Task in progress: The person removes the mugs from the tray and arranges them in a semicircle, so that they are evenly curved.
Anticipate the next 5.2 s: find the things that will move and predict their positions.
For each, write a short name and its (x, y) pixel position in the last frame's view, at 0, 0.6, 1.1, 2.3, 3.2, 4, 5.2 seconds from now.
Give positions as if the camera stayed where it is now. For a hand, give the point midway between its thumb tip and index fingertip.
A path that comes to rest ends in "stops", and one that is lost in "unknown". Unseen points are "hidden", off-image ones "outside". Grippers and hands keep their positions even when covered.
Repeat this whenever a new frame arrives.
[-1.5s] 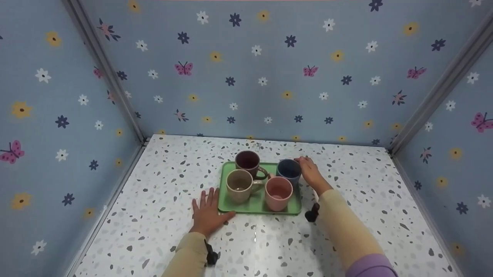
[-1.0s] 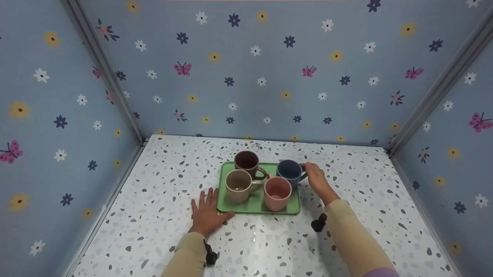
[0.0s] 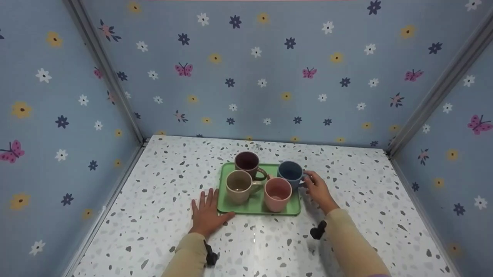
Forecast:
blue mug: (290, 173) (290, 173) (291, 173) (316, 173) (320, 175) (320, 170) (320, 170)
right hand: (298, 170) (297, 171) (299, 170) (325, 168) (329, 171) (328, 165) (332, 151)

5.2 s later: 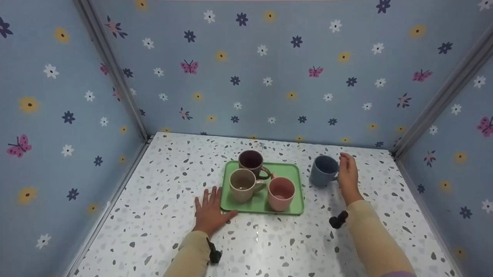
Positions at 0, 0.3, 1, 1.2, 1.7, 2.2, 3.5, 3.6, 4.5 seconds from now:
right hand: (337, 151) (330, 150) (305, 155) (296, 159) (281, 173) (276, 183) (289, 165) (287, 164) (289, 168)

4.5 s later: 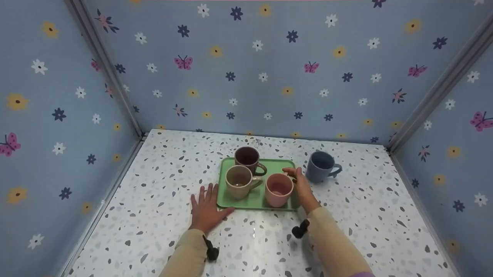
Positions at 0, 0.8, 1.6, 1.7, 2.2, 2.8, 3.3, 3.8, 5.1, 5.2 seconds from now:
pink mug: (279, 189) (283, 190) (285, 189) (286, 190) (299, 186) (320, 186) (328, 188) (334, 187) (341, 182) (341, 182)
right hand: (286, 164) (291, 176) (293, 181) (295, 180) (308, 178) (329, 177) (337, 180) (343, 179) (351, 175) (352, 175)

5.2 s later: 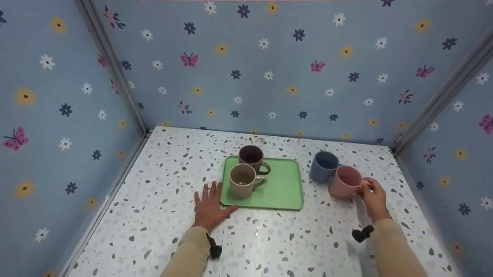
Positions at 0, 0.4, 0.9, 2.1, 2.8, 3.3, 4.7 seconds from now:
right hand: (356, 176) (356, 175) (361, 167) (299, 147) (274, 157) (263, 161) (264, 158)

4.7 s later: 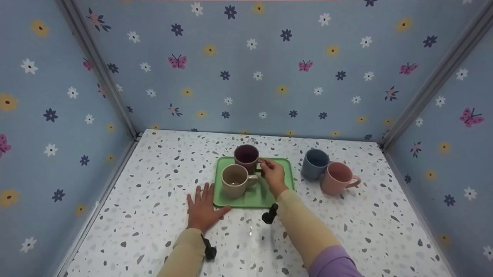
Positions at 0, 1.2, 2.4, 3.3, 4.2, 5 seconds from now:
dark purple mug: (246, 158) (265, 159) (285, 171) (305, 177) (318, 185) (329, 193)
right hand: (255, 158) (276, 156) (298, 166) (317, 173) (329, 180) (340, 188)

